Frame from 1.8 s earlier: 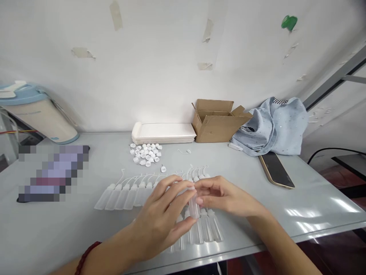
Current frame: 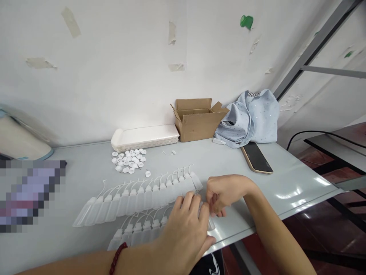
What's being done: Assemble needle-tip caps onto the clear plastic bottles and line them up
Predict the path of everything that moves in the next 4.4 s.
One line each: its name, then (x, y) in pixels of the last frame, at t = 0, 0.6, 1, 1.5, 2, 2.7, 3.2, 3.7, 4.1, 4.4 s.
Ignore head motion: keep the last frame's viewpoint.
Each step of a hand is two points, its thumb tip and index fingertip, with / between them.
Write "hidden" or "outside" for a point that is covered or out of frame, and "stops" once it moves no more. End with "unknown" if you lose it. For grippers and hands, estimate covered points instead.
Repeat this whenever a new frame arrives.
clear plastic bottle: (219, 141) (219, 141) (218, 142) (219, 143) (154, 152) (143, 185) (143, 187) (148, 189) (145, 194) (157, 176)
needle tip with tether: (173, 152) (173, 152) (173, 151) (151, 156) (122, 177) (132, 190) (132, 191) (129, 191) (134, 193) (146, 167)
left hand: (214, 239)/(206, 215) (165, 163)/(167, 163) (171, 153)/(177, 154) (154, 157)/(157, 159) (124, 171)/(127, 171) (134, 181)/(141, 183) (132, 184)/(136, 190) (137, 186)/(144, 189) (141, 193)/(149, 193) (132, 173)/(140, 171)
right hand: (214, 216)/(217, 220) (202, 157)/(206, 164) (220, 146)/(215, 138) (220, 147)/(215, 141) (160, 157)/(158, 154) (148, 189)/(154, 187) (146, 191)/(154, 190) (146, 194)/(149, 186) (145, 199)/(134, 186) (152, 181)/(150, 171)

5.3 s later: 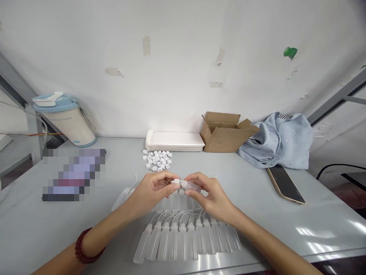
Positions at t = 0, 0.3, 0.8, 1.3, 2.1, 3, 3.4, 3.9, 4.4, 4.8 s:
clear plastic bottle: (192, 186) (190, 192) (190, 193) (190, 195) (189, 193) (189, 189) (188, 191) (189, 191) (188, 192) (198, 159)
small white cap: (176, 182) (179, 189) (181, 194) (181, 196) (180, 193) (179, 191) (179, 194) (180, 193) (180, 195) (192, 157)
left hand: (181, 184)/(182, 184) (182, 190)/(184, 194) (181, 196)/(185, 203) (182, 197)/(188, 200) (181, 195)/(185, 197) (180, 190)/(182, 200) (179, 198)/(177, 206) (180, 194)/(174, 214) (182, 201)/(177, 203) (147, 177)/(164, 173)
right hand: (186, 190)/(184, 184) (186, 195)/(181, 189) (185, 195)/(186, 189) (187, 195)/(187, 190) (186, 194)/(184, 187) (190, 191)/(182, 188) (190, 188)/(184, 194) (189, 192)/(181, 190) (189, 189)/(182, 192) (206, 161)/(200, 154)

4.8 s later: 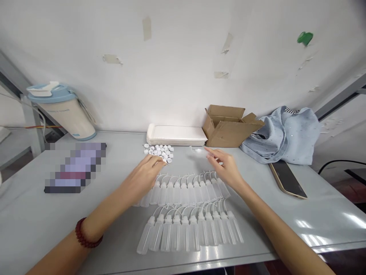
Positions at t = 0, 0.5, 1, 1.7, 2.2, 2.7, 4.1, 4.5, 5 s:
clear plastic bottle: (201, 153) (207, 151) stops
clear plastic bottle: (223, 188) (223, 188) (223, 188) (223, 188) (219, 173) (199, 188) (197, 188) (195, 188) (195, 190)
small white cap: (195, 151) (201, 150) stops
small white cap: hidden hidden (160, 163) (165, 167) (172, 173) (184, 185) (185, 185) (186, 188) (187, 191)
left hand: (149, 171)/(166, 168) (147, 173)/(165, 170) (156, 171)/(162, 175) (163, 169)/(167, 168) (172, 175)/(173, 173) (185, 185)/(192, 184) (186, 185)/(190, 190) (184, 191)/(190, 185) (185, 197)/(186, 192)
right hand: (208, 155)/(203, 149) (210, 154)/(207, 148) (212, 157)/(210, 157) (225, 188)/(236, 191) (219, 174)/(226, 181) (200, 197)/(195, 200) (191, 183)/(187, 192) (191, 179)/(202, 194) (193, 179)/(205, 194)

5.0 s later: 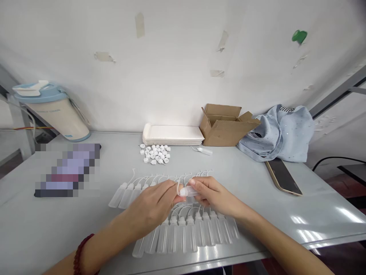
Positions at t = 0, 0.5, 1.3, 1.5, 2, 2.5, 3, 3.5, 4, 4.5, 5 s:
clear plastic bottle: (192, 191) (192, 186) (190, 191) (190, 195) (190, 189) (191, 191) (203, 155) stops
clear plastic bottle: (214, 188) (214, 188) (214, 188) (214, 188) (214, 188) (214, 188) (214, 188) (214, 188) (214, 187) (216, 181) (196, 186)
small white cap: (183, 192) (181, 187) (180, 192) (181, 196) (180, 190) (183, 193) (197, 154) (200, 152) stops
small white cap: hidden hidden hidden hidden hidden hidden hidden (157, 163) (164, 169) (167, 175) (177, 184)
left hand: (181, 198)/(182, 193) (181, 185)/(176, 198) (183, 192)/(173, 214) (183, 200)/(178, 206) (180, 187)/(173, 212) (183, 197)/(181, 196) (152, 164)/(158, 166) (155, 166)/(160, 167) (167, 170)/(165, 170) (169, 175)/(169, 175) (181, 186)/(179, 186)
right hand: (189, 179)/(202, 194) (189, 185)/(185, 185) (189, 187)/(190, 199) (188, 185)/(200, 203) (190, 192)/(185, 188) (189, 180)/(200, 196) (208, 156)/(203, 152) (212, 154)/(207, 154) (216, 184)/(227, 192) (215, 179)/(225, 186) (193, 185)/(189, 188)

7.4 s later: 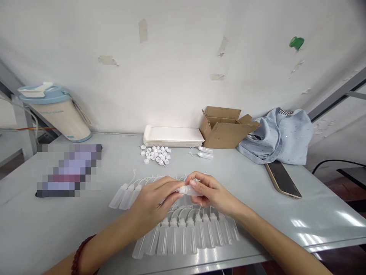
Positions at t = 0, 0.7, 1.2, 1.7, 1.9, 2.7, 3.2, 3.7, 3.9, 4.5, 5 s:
clear plastic bottle: (193, 190) (191, 185) (191, 184) (190, 190) (191, 190) (191, 194) (191, 193) (192, 177) (197, 162) (206, 159) (209, 157)
small white cap: (183, 189) (179, 185) (179, 185) (182, 193) (183, 192) (183, 197) (182, 196) (184, 179) (190, 162) (201, 158) (204, 156)
left hand: (180, 191)/(187, 188) (180, 187)/(183, 190) (180, 187)/(182, 194) (181, 198)/(184, 196) (179, 193)/(183, 194) (183, 200)/(183, 198) (183, 198)/(177, 208) (171, 180)/(177, 173) (161, 170)/(167, 167) (158, 170)/(162, 174) (157, 170)/(158, 171)
right hand: (191, 180)/(189, 188) (188, 188)/(184, 185) (190, 188)/(184, 185) (192, 185)/(191, 196) (190, 188)/(186, 191) (193, 185)/(193, 198) (191, 188)/(189, 196) (193, 175)/(189, 178) (200, 166)/(195, 161) (208, 162)/(204, 158) (212, 159)/(208, 157)

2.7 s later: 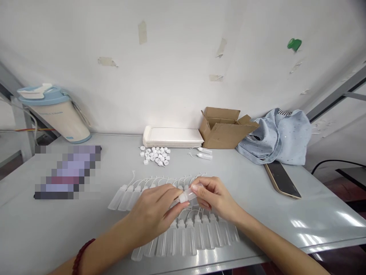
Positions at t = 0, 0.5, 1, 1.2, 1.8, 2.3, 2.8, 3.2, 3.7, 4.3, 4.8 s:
clear plastic bottle: (190, 195) (190, 193) (192, 178) (196, 163) (206, 160) (209, 157) stops
clear plastic bottle: hidden hidden hidden (207, 192) (207, 192) (207, 192) (207, 192) (208, 191) (206, 188) (192, 193) (189, 188)
small white cap: (182, 198) (182, 196) (184, 179) (190, 163) (200, 159) (203, 156) stops
small white cap: hidden hidden hidden hidden hidden (154, 171) (166, 177) (169, 178) (177, 185) stops
left hand: (182, 200)/(182, 199) (182, 199)/(176, 209) (171, 181)/(176, 174) (160, 170)/(167, 167) (157, 170)/(161, 175) (156, 171)/(157, 172) (171, 178)/(168, 173) (173, 181)/(170, 177) (178, 186)/(177, 183) (182, 188)/(182, 187) (178, 185)/(181, 185)
right hand: (192, 186)/(192, 199) (190, 189)/(188, 197) (192, 176)/(188, 179) (199, 166)/(194, 161) (207, 163)/(204, 159) (212, 160)/(208, 158) (208, 178)/(214, 187) (209, 189)/(224, 192) (205, 184)/(209, 190) (190, 189)/(191, 198) (190, 180)/(191, 197)

